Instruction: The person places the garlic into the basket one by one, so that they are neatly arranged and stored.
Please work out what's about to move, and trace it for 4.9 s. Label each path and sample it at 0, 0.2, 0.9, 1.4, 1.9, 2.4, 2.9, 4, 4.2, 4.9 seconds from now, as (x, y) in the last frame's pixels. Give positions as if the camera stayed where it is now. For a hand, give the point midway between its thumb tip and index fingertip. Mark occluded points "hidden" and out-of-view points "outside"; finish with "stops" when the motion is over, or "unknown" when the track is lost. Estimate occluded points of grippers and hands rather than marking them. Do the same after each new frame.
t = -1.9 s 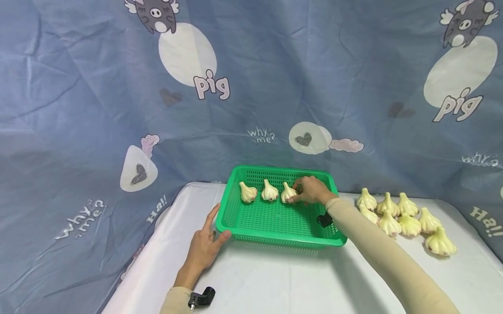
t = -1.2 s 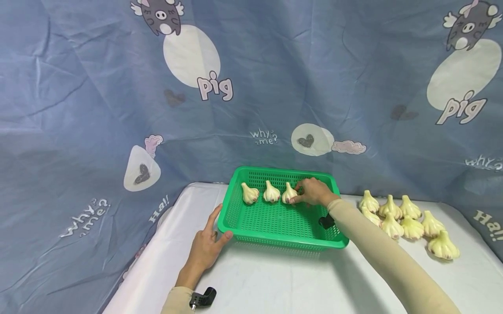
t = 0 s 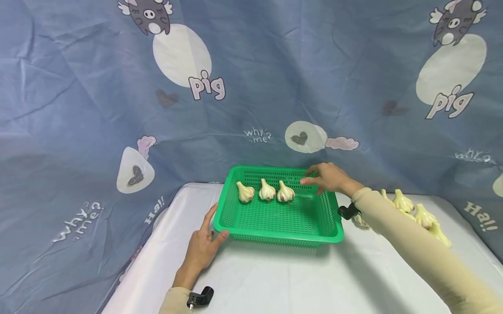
right hand: (297, 179) (309, 179) (368, 190) (418, 214) unknown

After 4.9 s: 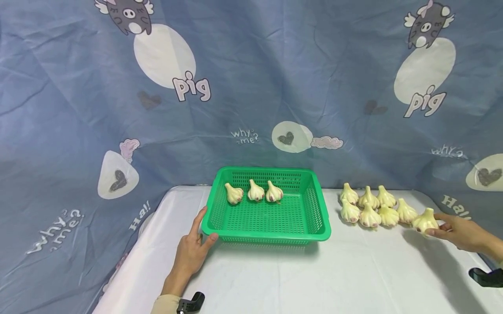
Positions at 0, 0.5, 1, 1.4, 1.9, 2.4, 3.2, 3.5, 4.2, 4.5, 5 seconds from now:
garlic bulb: (425, 222) (411, 211) (381, 198) (355, 186) (334, 175) (314, 170) (297, 175) (291, 177) (292, 186) (292, 189) (291, 190)
right hand: (425, 222) (410, 209) (380, 198) (354, 186) (332, 174) (311, 171) (294, 176) (289, 177) (291, 190) (292, 193) (291, 195)

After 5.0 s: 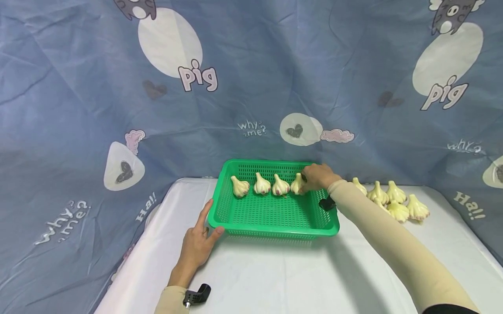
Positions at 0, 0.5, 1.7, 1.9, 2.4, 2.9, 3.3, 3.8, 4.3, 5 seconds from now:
right hand: (299, 189) (297, 191) (296, 192) (296, 191) (296, 177) (316, 169) (339, 183) (355, 204) (358, 213) (357, 213)

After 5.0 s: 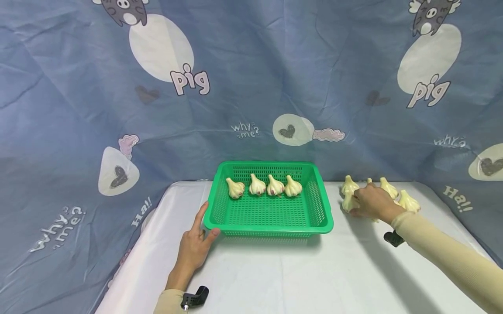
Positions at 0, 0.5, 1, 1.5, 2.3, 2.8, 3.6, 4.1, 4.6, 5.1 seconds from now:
garlic bulb: (350, 202) (349, 202) (351, 195) (348, 186) (331, 167) (305, 167) (268, 179) (254, 190) (243, 195) (237, 199)
right hand: (350, 210) (349, 209) (347, 199) (346, 193) (333, 176) (304, 174) (265, 181) (251, 192) (241, 197) (234, 201)

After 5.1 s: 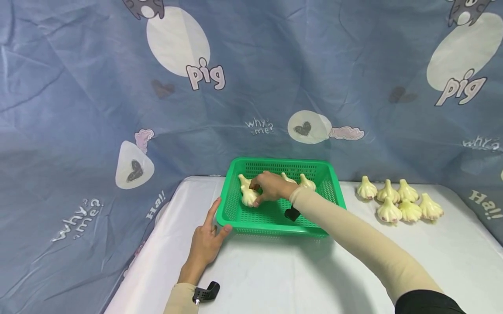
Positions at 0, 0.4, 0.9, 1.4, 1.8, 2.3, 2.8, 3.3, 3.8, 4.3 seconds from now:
right hand: (247, 198) (246, 201) (245, 201) (245, 200) (245, 200) (258, 189) (293, 179) (334, 185) (364, 198) (382, 206)

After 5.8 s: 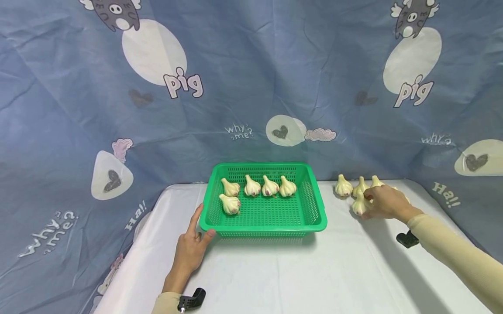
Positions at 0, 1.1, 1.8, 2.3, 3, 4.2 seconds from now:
garlic bulb: (362, 206) (358, 184) (336, 170) (314, 165) (283, 173) (253, 197)
right hand: (357, 211) (353, 185) (332, 171) (309, 169) (278, 175) (249, 198)

